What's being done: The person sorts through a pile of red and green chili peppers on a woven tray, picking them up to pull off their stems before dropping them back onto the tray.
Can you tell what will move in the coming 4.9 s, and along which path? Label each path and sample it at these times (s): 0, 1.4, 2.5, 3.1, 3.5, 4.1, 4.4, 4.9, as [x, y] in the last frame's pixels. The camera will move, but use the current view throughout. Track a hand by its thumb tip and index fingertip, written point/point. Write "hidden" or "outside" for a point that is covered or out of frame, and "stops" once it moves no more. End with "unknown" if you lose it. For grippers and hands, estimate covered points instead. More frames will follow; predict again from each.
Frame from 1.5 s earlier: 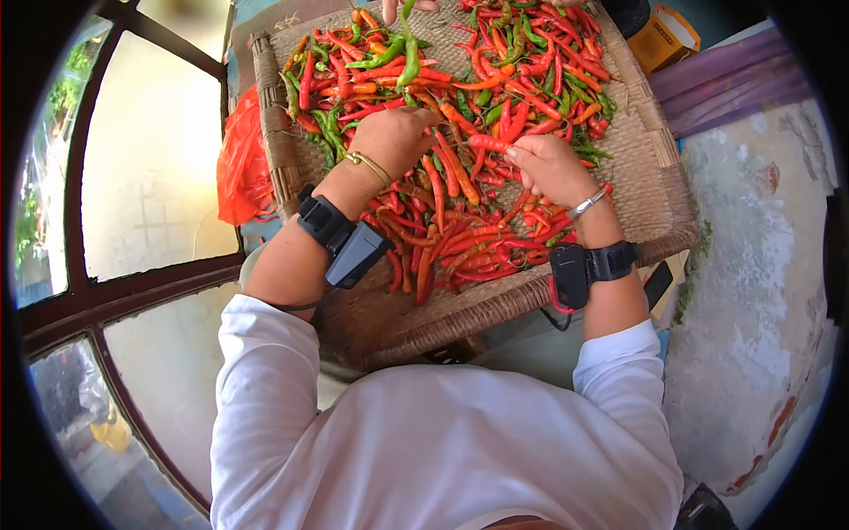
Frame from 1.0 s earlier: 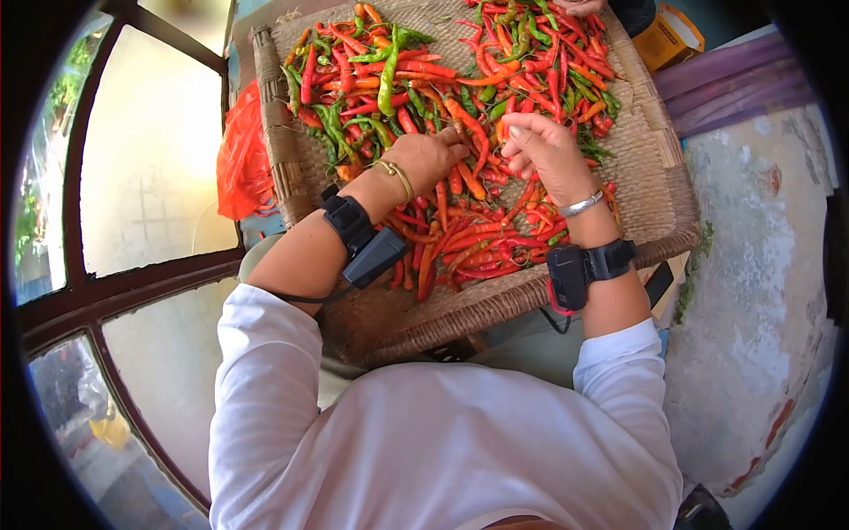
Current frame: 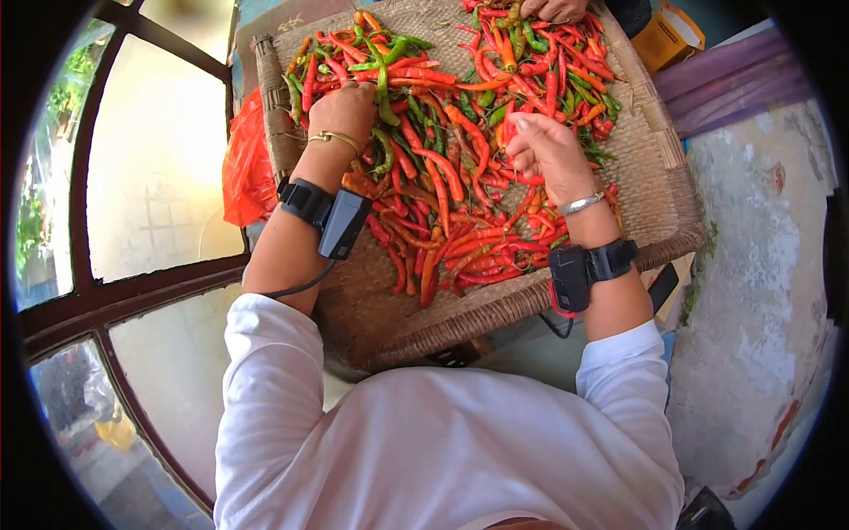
orange-red chili pepper: hidden hidden hidden hidden hidden [444, 158] [495, 198] [473, 247]
left hand: [374, 108]/[366, 92] [405, 114]/[405, 108] [429, 102]/[427, 64] [429, 158]/[445, 137] [431, 166]/[443, 145] [441, 172]/[434, 198] [473, 220]/[467, 229] [374, 152]/[377, 128]
right hand: [520, 122]/[509, 121] [501, 137]/[489, 129] [487, 296]/[490, 283] [479, 269]/[486, 269] [463, 263]/[474, 265] [463, 235]/[465, 224] [477, 218]/[469, 210] [477, 223]/[480, 231]

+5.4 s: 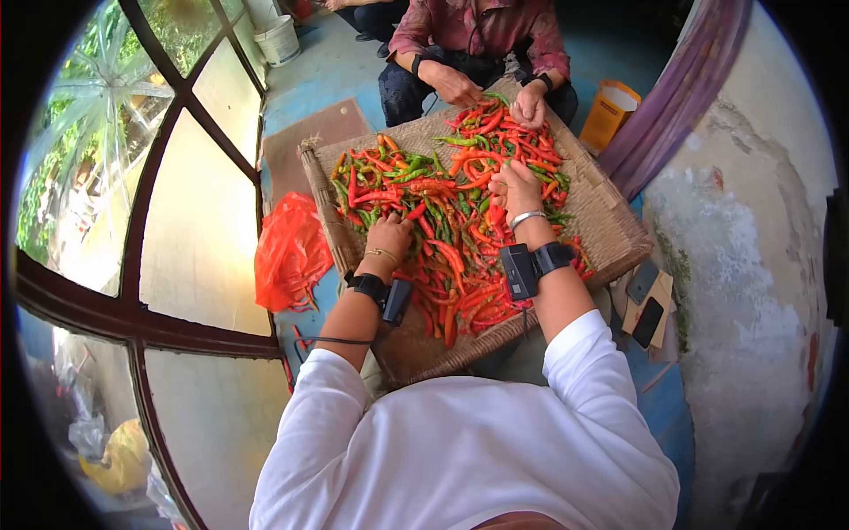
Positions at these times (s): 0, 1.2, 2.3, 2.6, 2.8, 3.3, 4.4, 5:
curved green chili pepper: hidden [414, 206] [466, 215] [466, 211] [504, 180] stops
left hand: [405, 236]/[407, 229] [412, 236]/[406, 217] [454, 244]/[452, 234] [431, 239]/[426, 225] [432, 251]/[427, 232] [448, 248]/[450, 245] [426, 244]/[420, 239] [425, 220]/[427, 223]
right hand: [503, 165]/[505, 162] [496, 168]/[493, 165] [458, 225]/[455, 240] [471, 203]/[462, 213] [496, 179]/[489, 179] [446, 251]/[443, 235] [454, 236]/[456, 235] [454, 256]/[461, 264]

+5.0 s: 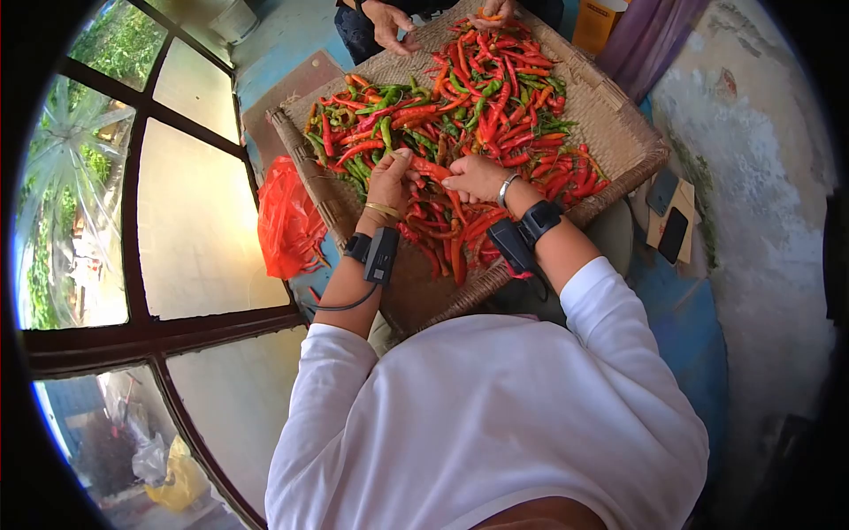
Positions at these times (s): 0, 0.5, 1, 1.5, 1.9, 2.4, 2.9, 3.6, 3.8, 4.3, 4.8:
long red chili pepper: hidden hidden hidden [481, 178] [480, 84] hidden hidden hidden hidden hidden hidden
left hand: [404, 151]/[407, 154] [443, 194]/[454, 181] [458, 177]/[458, 164] [470, 204]/[467, 200] [448, 187]/[445, 181] [407, 149]/[393, 124] [383, 143]/[378, 121] [474, 174]/[469, 151] [463, 171]/[460, 150] [472, 198]/[467, 186] [467, 182]/[464, 179]
right hand: [444, 184]/[455, 192] [485, 111]/[482, 110] [468, 176]/[471, 170] [501, 146]/[493, 159] [529, 90]/[519, 84] [483, 154]/[475, 155] [474, 161]/[469, 166] [477, 161]/[475, 155] [474, 165]/[472, 163] [469, 174]/[469, 174] [473, 184]/[468, 168]

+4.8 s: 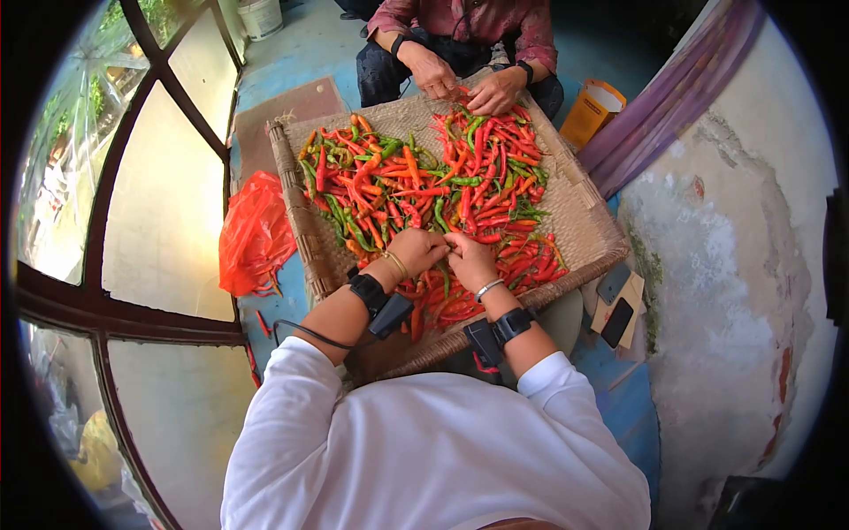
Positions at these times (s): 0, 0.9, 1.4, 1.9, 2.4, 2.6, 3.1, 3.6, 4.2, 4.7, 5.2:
long green chili pepper: [439, 213] [439, 213] [439, 213] [452, 244] [459, 195] [439, 150] [439, 150] [439, 150] hidden hidden hidden
left hand: [444, 251]/[441, 247] [430, 248]/[429, 240] [441, 253]/[428, 217] [447, 241]/[448, 239] [396, 224]/[401, 213] [398, 225]/[400, 218] [439, 242]/[430, 233] [426, 239]/[409, 221] [445, 249]/[441, 239] [445, 238]/[437, 253] [436, 245]/[429, 247]
right hand: [449, 253]/[446, 237] [510, 174]/[514, 165] [450, 261]/[451, 256] [444, 268]/[453, 264] [475, 193]/[468, 188] [468, 207]/[465, 204] [441, 245]/[441, 253] [480, 186]/[470, 187] [449, 238]/[444, 242] [456, 234]/[452, 243] [487, 161]/[479, 158]

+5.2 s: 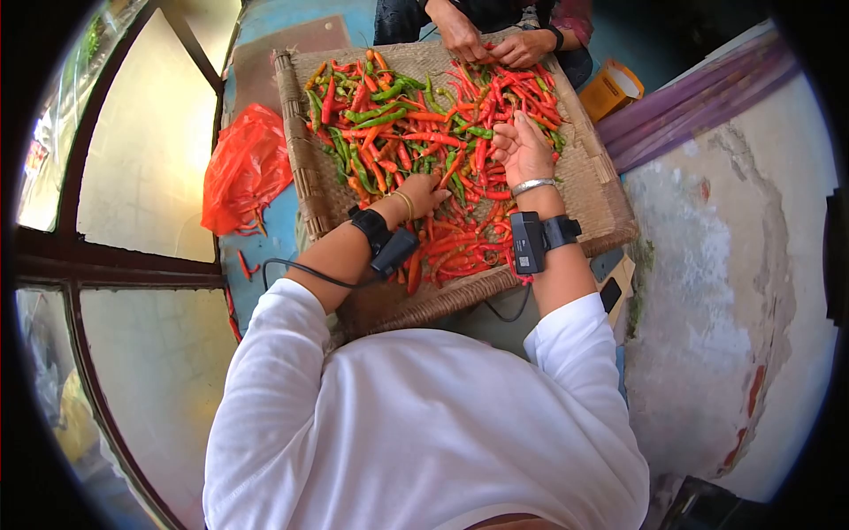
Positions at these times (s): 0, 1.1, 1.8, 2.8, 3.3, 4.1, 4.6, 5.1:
left hand: [445, 194]/[437, 196] [426, 191]/[424, 182] [450, 152]/[444, 132] [467, 119]/[469, 131] [486, 224]/[478, 237] [472, 149]/[475, 124] [468, 143]/[474, 127] [496, 145]/[493, 144]
right hand: [520, 115]/[509, 110] [508, 134]/[494, 134] [494, 203]/[482, 205] [491, 205]/[478, 207] [493, 201]/[483, 210] [495, 199]/[484, 201] [501, 173]/[489, 179] [503, 160]/[504, 164]

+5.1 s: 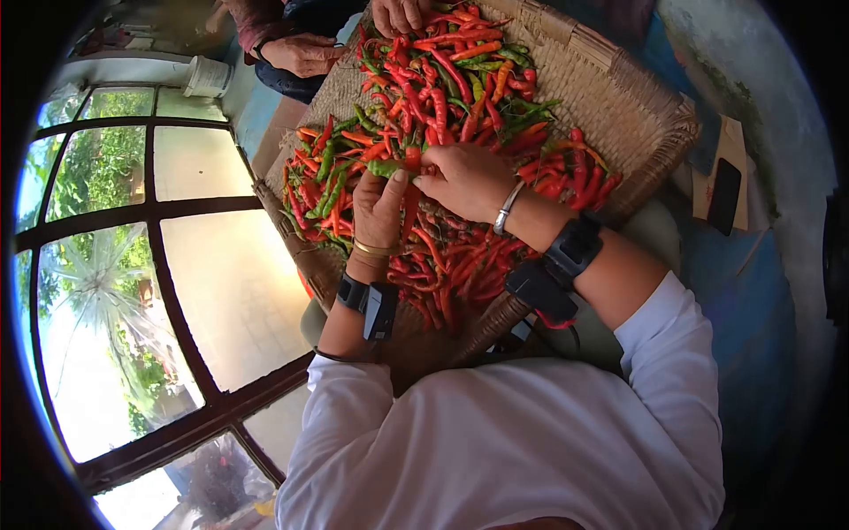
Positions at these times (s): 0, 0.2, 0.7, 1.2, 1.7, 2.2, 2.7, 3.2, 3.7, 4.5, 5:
thick green chili pepper: [386, 168] [409, 195] hidden hidden hidden hidden hidden hidden hidden hidden hidden
straight red chili pepper: [411, 205] [411, 205] [411, 205] [430, 186] [378, 143] [387, 87] stops
dark green chili pepper: hidden hidden hidden hidden hidden hidden hidden [419, 220] [417, 192] [411, 184] [356, 111]
left hand: [400, 172]/[404, 165] [402, 190]/[410, 183] [354, 95]/[365, 87] [421, 208]/[432, 205] [362, 160]/[376, 170] [353, 170]/[340, 151] [350, 182]/[341, 166] [403, 181]/[412, 166] [397, 184]/[403, 168] [383, 188]/[388, 182] [303, 130]/[310, 127]
right hand: [424, 178]/[439, 170] [408, 165]/[420, 175] [425, 176]/[444, 177] [417, 153]/[428, 175] [428, 136]/[424, 146] [425, 141]/[422, 150] [423, 147]/[422, 155] [419, 208]/[433, 196] [424, 205]/[426, 187] [413, 196]/[413, 190] [418, 169]/[421, 174]

